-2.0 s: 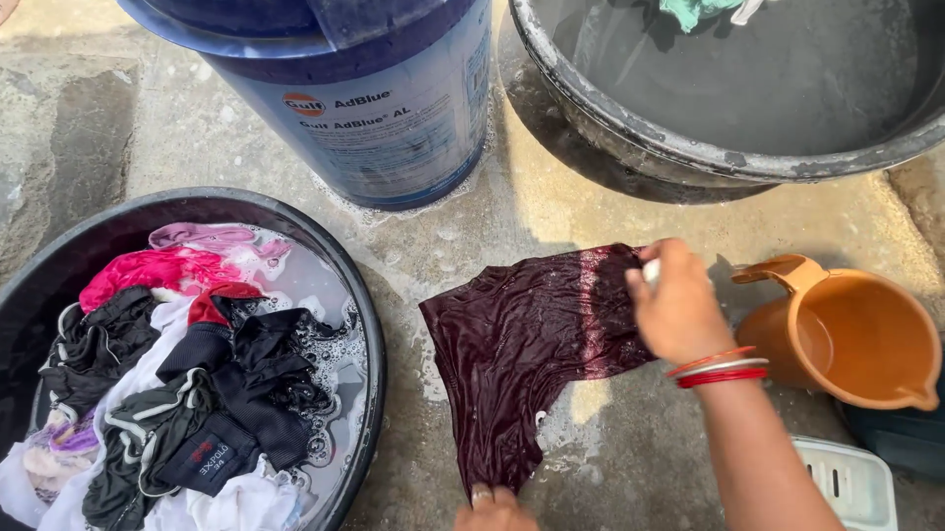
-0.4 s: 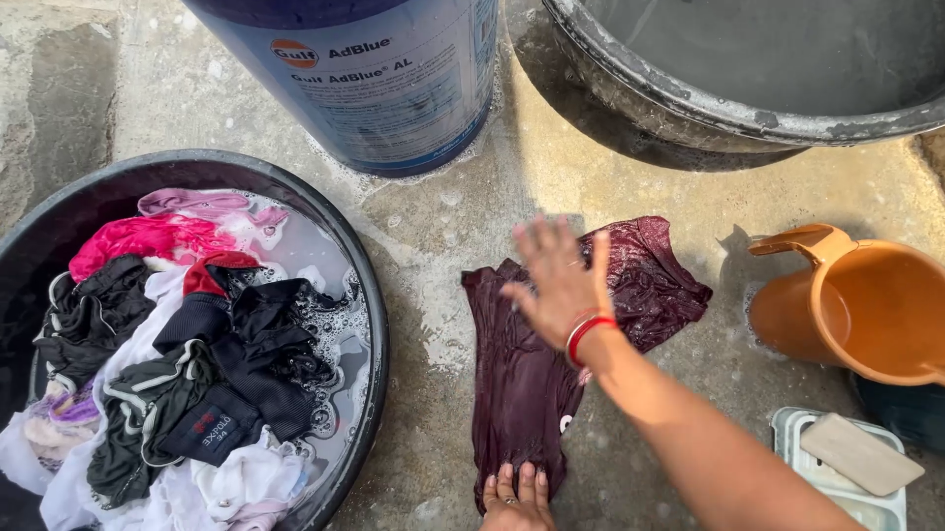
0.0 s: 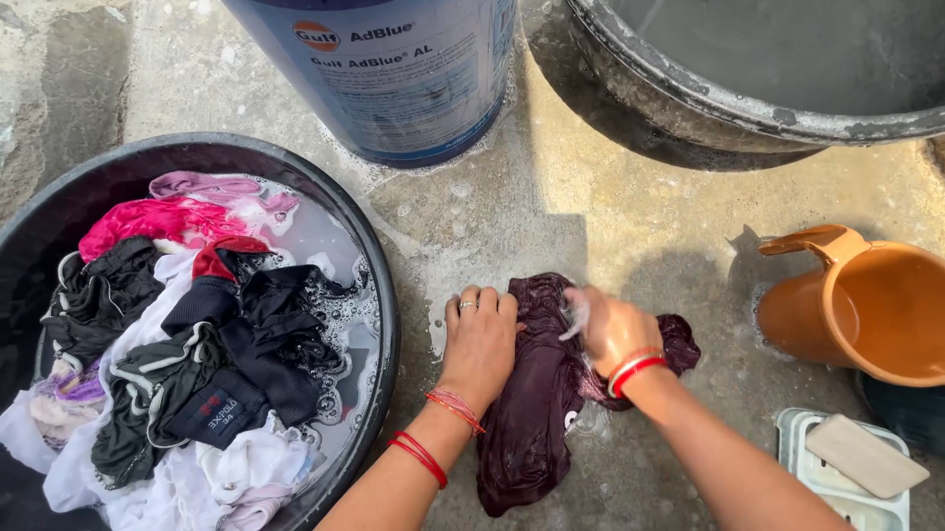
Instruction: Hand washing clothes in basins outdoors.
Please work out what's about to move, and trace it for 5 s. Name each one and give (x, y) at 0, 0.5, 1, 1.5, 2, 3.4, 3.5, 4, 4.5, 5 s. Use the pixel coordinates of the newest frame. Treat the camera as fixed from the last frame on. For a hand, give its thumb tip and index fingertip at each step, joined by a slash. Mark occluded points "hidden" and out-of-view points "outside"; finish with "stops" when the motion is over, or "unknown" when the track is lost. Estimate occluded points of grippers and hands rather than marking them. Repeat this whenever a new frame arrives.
maroon Jack & Jones underwear: (543, 383) (543, 285) (517, 324) (514, 371) (526, 321) (519, 344) (520, 384) (552, 325) (568, 214) (519, 299)
left hand: (522, 321)/(502, 305) (528, 449)/(539, 420) (554, 467)/(558, 415) (572, 505)/(571, 485) unknown
right hand: (595, 287)/(597, 293) (678, 234)/(707, 256) (534, 286)/(559, 271) (505, 347)/(540, 340) (518, 236)/(535, 242) (485, 305)/(516, 305) (490, 322)/(523, 327) (555, 255)/(522, 203) (720, 219)/(724, 183) (557, 255)/(581, 260)

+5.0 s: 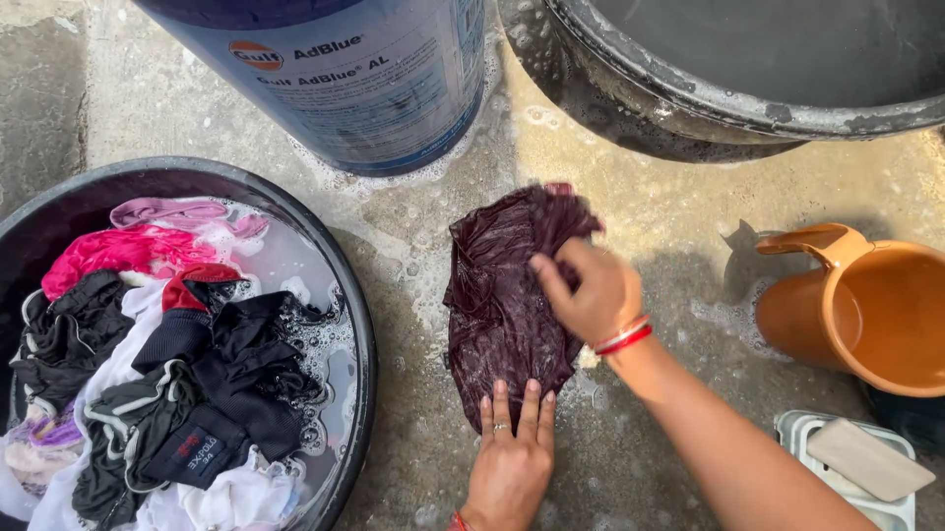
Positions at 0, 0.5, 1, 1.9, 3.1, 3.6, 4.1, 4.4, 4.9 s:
maroon Jack & Jones underwear: (509, 302) (516, 336) (526, 345) (527, 321) (485, 375) (573, 390) (569, 335) (611, 415) (509, 381)
orange plastic mug: (864, 313) (864, 313) (864, 313) (864, 313) (864, 313) (864, 313) (864, 313) (864, 313) (904, 315)
left hand: (535, 444)/(540, 400) (545, 450)/(549, 421) (544, 453)/(548, 430) (486, 234)/(493, 252) (466, 338)/(495, 337) (491, 347)/(533, 355) (406, 338)/(409, 321) (454, 408)/(488, 374) (397, 446)/(461, 390)
right hand: (545, 256)/(571, 260) (507, 342)/(529, 336) (536, 270)/(547, 263) (520, 235)/(518, 259) outside/(465, 500) (573, 382)/(578, 387) (730, 296)/(712, 286) (767, 271)/(736, 261) (785, 344)/(809, 271)

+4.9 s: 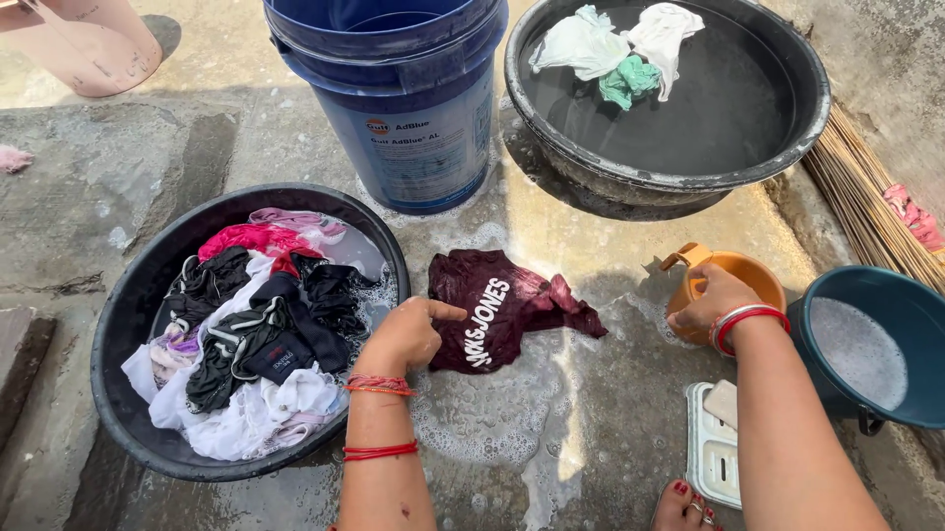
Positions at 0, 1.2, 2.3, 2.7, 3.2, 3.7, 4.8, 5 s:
maroon Jack & Jones underwear: (495, 307) (440, 360) (487, 318) (485, 317) (500, 330) (483, 302) (541, 305) (527, 325)
orange plastic mug: (731, 292) (518, 331) (628, 179) (596, 320) (707, 321) stops
left hand: (424, 339)/(465, 315) (506, 374)/(476, 369) (492, 319)/(468, 285) (476, 308)/(467, 276) (487, 311)/(457, 282) (452, 256)/(442, 255) (495, 419)/(497, 405) (498, 431)/(499, 418)
right hand: (671, 317)/(687, 277) (543, 259)/(525, 292) (637, 204)/(641, 193) (597, 346)/(615, 336) (545, 315)/(556, 279) (529, 288)/(538, 288) (498, 283)/(509, 245) (536, 244)/(553, 218)

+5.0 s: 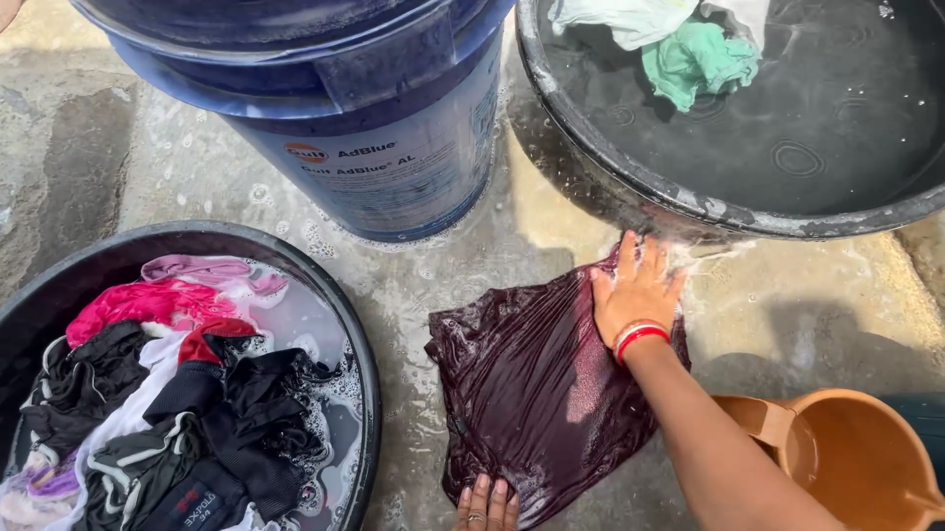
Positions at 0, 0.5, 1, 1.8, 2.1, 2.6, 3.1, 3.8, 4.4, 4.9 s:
maroon Jack & Jones underwear: (546, 391) (532, 373) (529, 409) (510, 378) (493, 296) (501, 340) (490, 386) outside (498, 477) (550, 402)
left hand: (514, 507)/(514, 492) (500, 495)/(500, 479) unknown
right hand: (560, 302)/(582, 258) (433, 417)/(438, 352) (488, 374)/(479, 326) (497, 364)/(497, 379) (498, 287)/(504, 276) (502, 301)/(508, 301) (500, 353)/(532, 346) outside (488, 491)/(492, 500) (624, 380)/(611, 420)

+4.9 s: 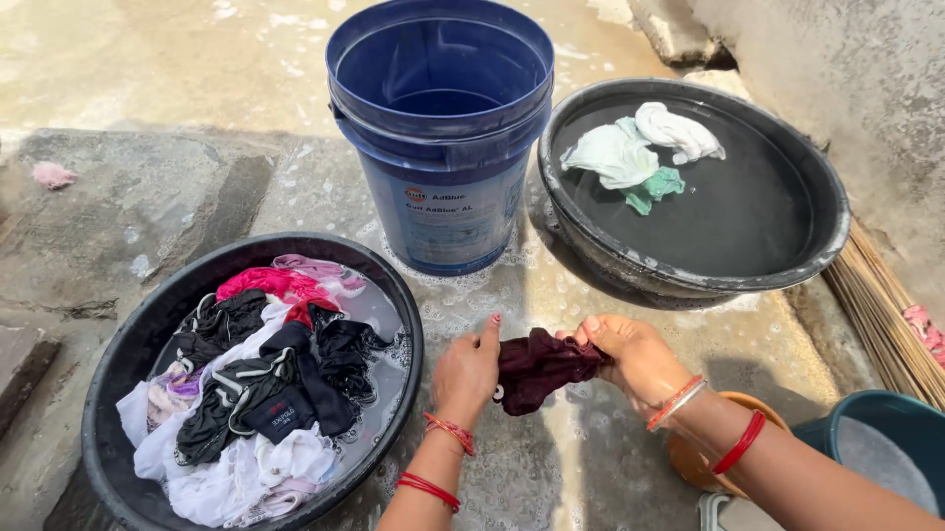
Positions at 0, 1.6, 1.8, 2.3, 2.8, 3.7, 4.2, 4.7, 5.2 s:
maroon Jack & Jones underwear: (543, 366) (569, 419) (629, 424) (583, 459) (583, 459) (577, 445) (534, 382) (524, 362) (526, 381)
orange plastic mug: (723, 440) (723, 440) (723, 440) (723, 440) (723, 440) (677, 410) (648, 390) (681, 228) (664, 265)
left hand: (501, 324)/(490, 354) (525, 424)/(508, 426) (515, 380)/(526, 380) (482, 478)/(488, 448) unknown
right hand: (587, 325)/(578, 349) (758, 443)/(742, 442) (791, 398)/(764, 389) outside outside (709, 451)/(686, 442) (611, 433)/(627, 417) (720, 201)/(711, 206) (683, 257)/(684, 250)

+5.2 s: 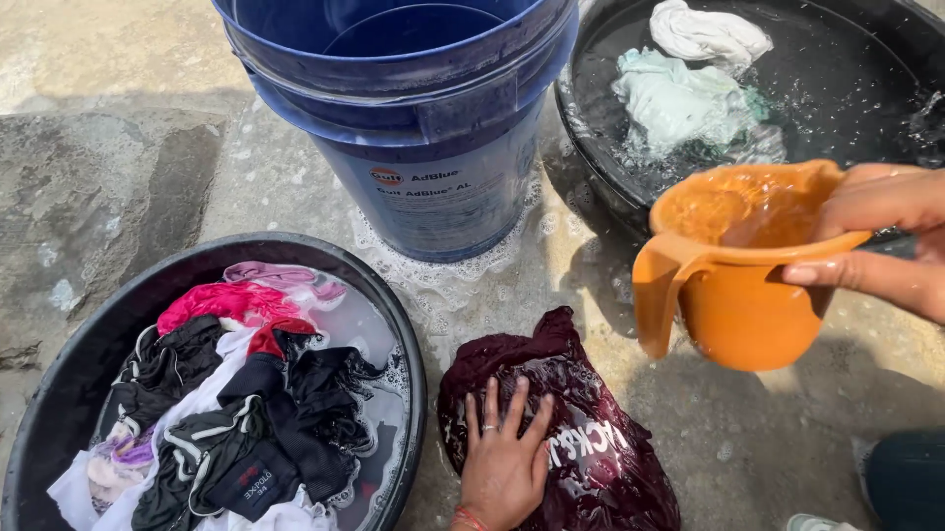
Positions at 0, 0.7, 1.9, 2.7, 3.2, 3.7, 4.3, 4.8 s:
maroon Jack & Jones underwear: (558, 435) (563, 433) (591, 428) (547, 442) (635, 381) hidden hidden hidden
orange plastic mug: (750, 265) (732, 353) (732, 360) (732, 360) (732, 360) (732, 360) (713, 353) (731, 344)
dark navy garment with red band: (298, 406) (298, 406) (298, 406) (298, 406) (298, 406) (321, 385) (32, 454) (318, 435)
left hand: (546, 441)/(535, 388) (534, 391)/(527, 411) (524, 371)/(532, 399) (522, 398)/(542, 409) (570, 346)/(578, 357) (315, 337)/(274, 322) outside/(32, 295) (323, 341)/(287, 312)
right hand: (799, 274)/(796, 256) (684, 402)/(704, 385) (555, 399)/(547, 403) (518, 427)/(535, 438) (641, 315)/(648, 326) (690, 306)/(681, 315) (677, 400)/(715, 314) (720, 385)/(727, 314)

